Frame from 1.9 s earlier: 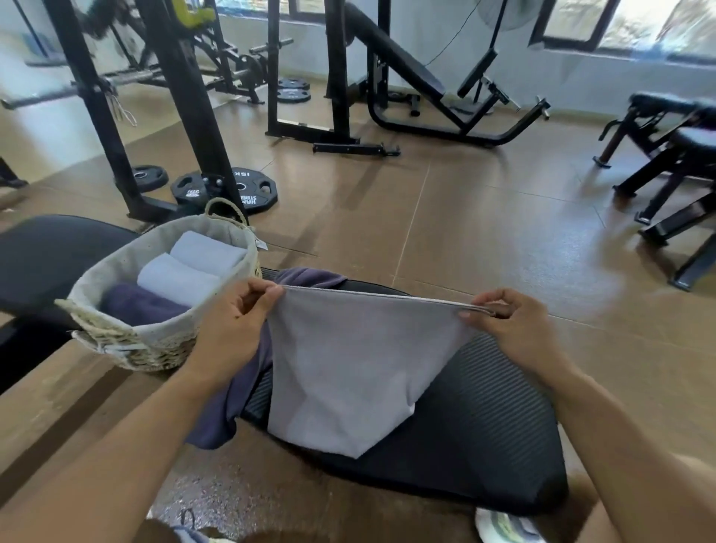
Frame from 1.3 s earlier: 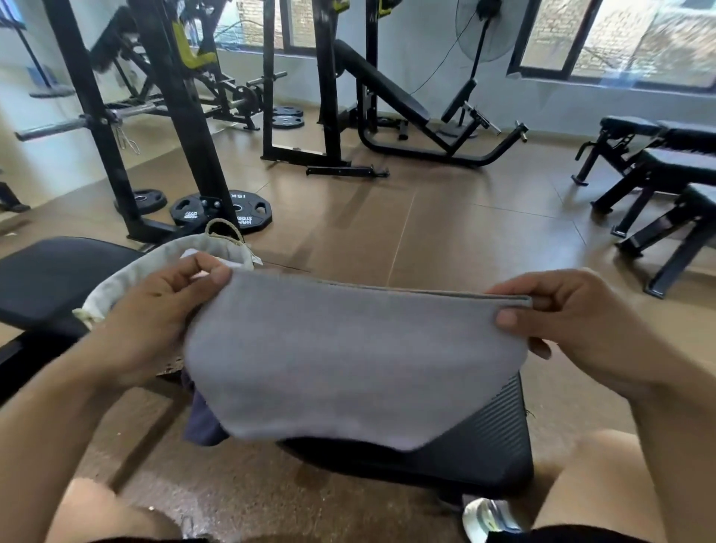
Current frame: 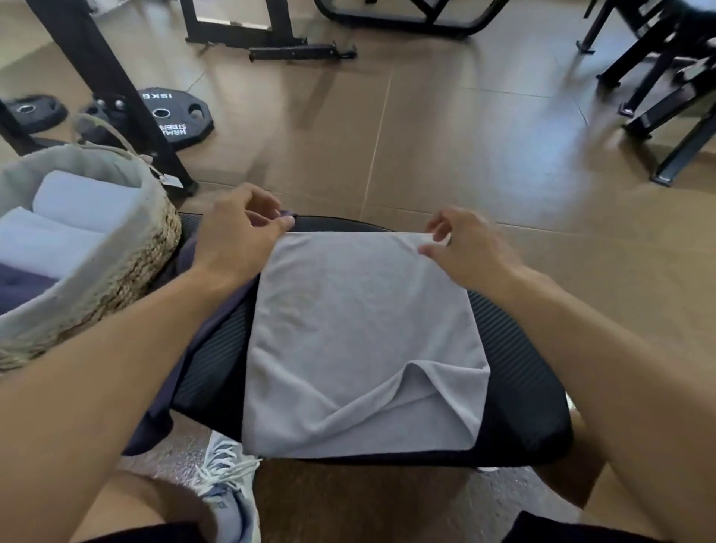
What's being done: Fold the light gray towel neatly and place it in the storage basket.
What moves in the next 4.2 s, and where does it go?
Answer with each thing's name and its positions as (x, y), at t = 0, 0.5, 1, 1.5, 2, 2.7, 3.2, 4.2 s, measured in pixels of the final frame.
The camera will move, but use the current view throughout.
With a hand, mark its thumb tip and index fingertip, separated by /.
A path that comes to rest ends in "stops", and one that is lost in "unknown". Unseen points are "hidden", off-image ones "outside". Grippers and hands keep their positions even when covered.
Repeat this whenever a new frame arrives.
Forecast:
light gray towel: (367, 336) (365, 324) (372, 340) (369, 334) (362, 308) (375, 305) (376, 302) (422, 419)
left hand: (295, 218)/(281, 210) (398, 412)/(384, 378) (370, 468)/(365, 425) (375, 455)/(373, 417) (340, 378)/(356, 366) (302, 266)/(301, 283) (302, 307)/(255, 295) (297, 281)/(307, 298)
right hand: (418, 245)/(424, 234) (452, 396)/(459, 390) (491, 461)/(501, 444) (468, 440)/(430, 418) (449, 337)/(429, 339) (452, 283)/(469, 293) (470, 273)/(469, 278) (536, 307)/(532, 323)

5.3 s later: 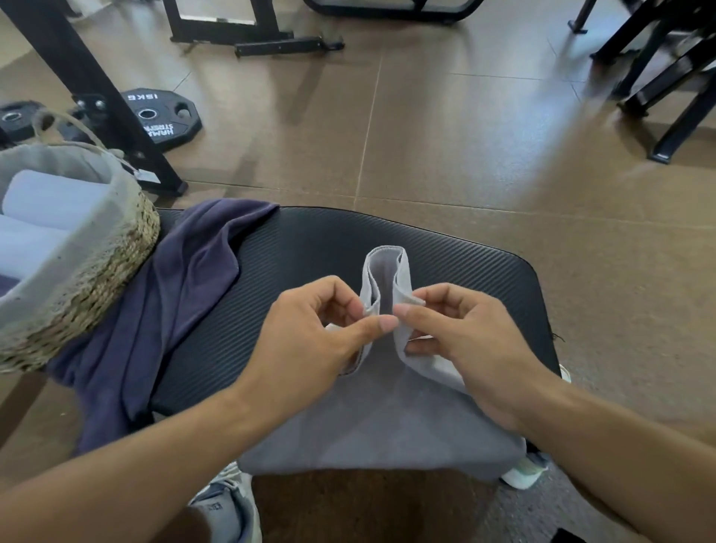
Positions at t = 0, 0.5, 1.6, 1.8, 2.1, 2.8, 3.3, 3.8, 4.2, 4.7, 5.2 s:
light gray towel: (383, 403) (386, 410) (383, 413) (380, 415) (381, 414) (396, 404) (399, 395) (391, 413) (352, 409) (371, 342) (369, 349)
left hand: (398, 316)/(361, 326) (399, 316)/(381, 331) (368, 317)/(376, 339) (374, 318)/(376, 343) (371, 317)/(395, 346) (365, 351)/(342, 327) (381, 324)/(297, 312) (402, 373)/(383, 353) (373, 291)/(363, 304) (263, 229)/(260, 253) (282, 287)/(276, 269)
right hand: (396, 309)/(399, 309) (397, 327)/(396, 324) (385, 341)/(392, 333) (384, 344)/(392, 334) (383, 346)/(401, 333) (446, 327)/(449, 309) (460, 279)/(448, 260) (392, 321)/(411, 286) (365, 403)/(359, 363) (472, 352)/(451, 325) (451, 296)/(459, 284)

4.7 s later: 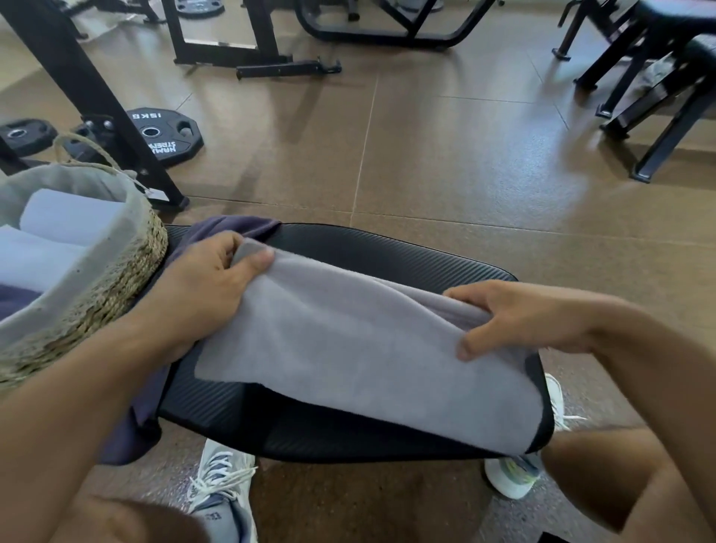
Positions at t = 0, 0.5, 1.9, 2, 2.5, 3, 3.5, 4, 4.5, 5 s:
light gray towel: (369, 349) (367, 357) (374, 350) (376, 345) (395, 330) (411, 327) (412, 320) (342, 340) (328, 356) (300, 332)
left hand: (270, 246)/(267, 267) (285, 299)/(280, 282) (373, 409)/(345, 303) (379, 387)/(347, 297) (360, 342)/(345, 272) (395, 305)/(394, 261) (435, 336)/(400, 276) (282, 285)/(263, 279) (258, 302)/(266, 300) (281, 282)/(274, 279)
right hand: (461, 359)/(442, 334) (442, 307)/(450, 296) (442, 292)/(460, 290) (445, 284)/(459, 281) (451, 284)/(470, 304) (462, 247)/(466, 267) (474, 246)/(477, 269) (332, 255)/(353, 268) (264, 299)/(287, 302) (267, 351)/(274, 312)

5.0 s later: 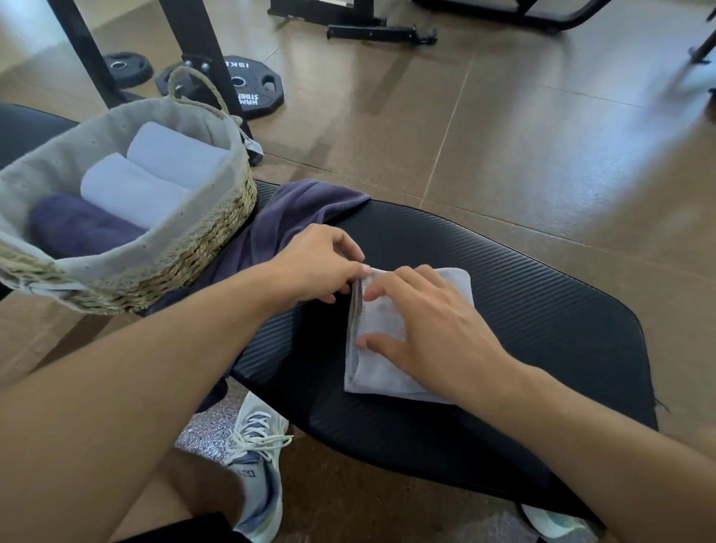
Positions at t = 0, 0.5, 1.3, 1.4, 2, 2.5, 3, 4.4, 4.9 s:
light gray towel: (386, 325) (410, 325) (421, 372) (415, 373) (418, 296) (427, 297) (436, 318) (459, 330) (447, 331)
left hand: (372, 266)/(363, 260) (360, 271)/(357, 265) (357, 304)/(364, 298) (371, 302)/(370, 298) (382, 288)/(373, 253) (368, 290)/(383, 270) (412, 319)/(397, 285) (493, 289)/(456, 260) (459, 264)/(437, 268)
right hand: (355, 339)/(365, 297) (331, 369)/(363, 274) (452, 391)/(487, 367) (456, 378)/(475, 349) (447, 299)/(451, 268) (465, 290)/(463, 279) (476, 302)/(471, 301) (470, 305)/(480, 238) (449, 279)/(452, 231)

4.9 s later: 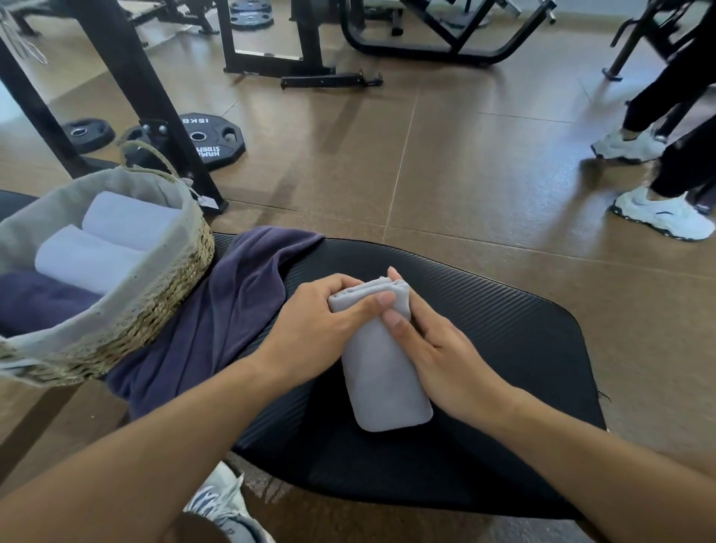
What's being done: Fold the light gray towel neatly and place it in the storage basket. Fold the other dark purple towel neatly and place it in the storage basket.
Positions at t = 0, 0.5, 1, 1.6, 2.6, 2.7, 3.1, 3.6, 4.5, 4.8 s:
light gray towel: (380, 358) (328, 308) (201, 275) (38, 273) (19, 276) (23, 279) (42, 277) stops
dark purple towel: (218, 313) (218, 313) (218, 313) (218, 313) (218, 313) (218, 313) (218, 313) (290, 310) (375, 349) (383, 331)
left hand: (392, 294)/(378, 299) (309, 229)/(311, 268) (139, 190)/(175, 238) outside outside outside outside (200, 311)/(207, 299) (270, 285)/(236, 318) (256, 292)/(246, 295)
right hand: (385, 308)/(388, 263) (333, 295)/(343, 250) (200, 266)/(197, 225) (25, 242)/(58, 264) (29, 302)/(41, 240) (33, 303)/(45, 242) (31, 231)/(43, 186) (284, 319)/(295, 303) (404, 330)/(442, 325) (475, 272)/(507, 290)

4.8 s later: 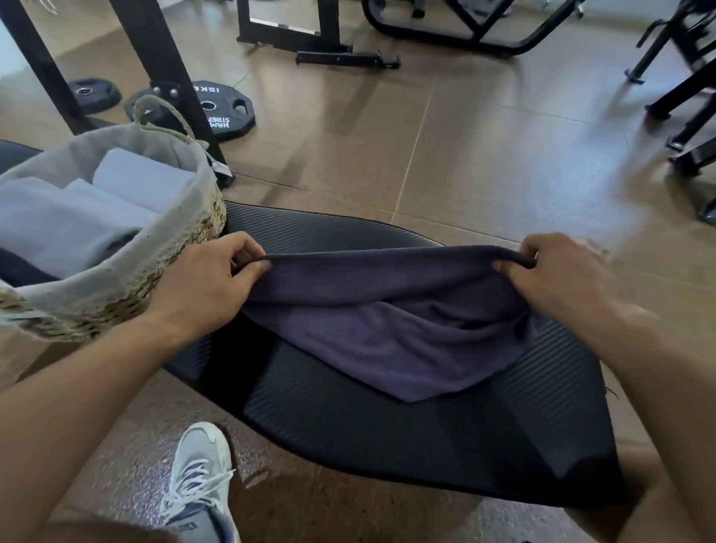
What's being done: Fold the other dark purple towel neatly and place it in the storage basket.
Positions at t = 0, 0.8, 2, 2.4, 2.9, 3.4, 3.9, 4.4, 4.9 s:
dark purple towel: (392, 313) (388, 342) (389, 358) (403, 353) (406, 356) (407, 354) (408, 358) (397, 362) (333, 367)
left hand: (269, 262)/(259, 264) (383, 316)/(371, 293) (362, 294)/(386, 281) (361, 297)/(382, 292) (361, 303)/(380, 297) (362, 311)/(390, 303) (384, 315)/(399, 307) (327, 329)/(327, 342) (283, 277)/(286, 286)
right hand: (494, 259)/(525, 279) (384, 355)/(381, 319) (377, 330)/(376, 291) (382, 311)/(388, 285) (378, 312)/(384, 311) (385, 300)/(389, 304) (383, 305)/(389, 311) (414, 320)/(402, 312) (413, 349)/(426, 330)

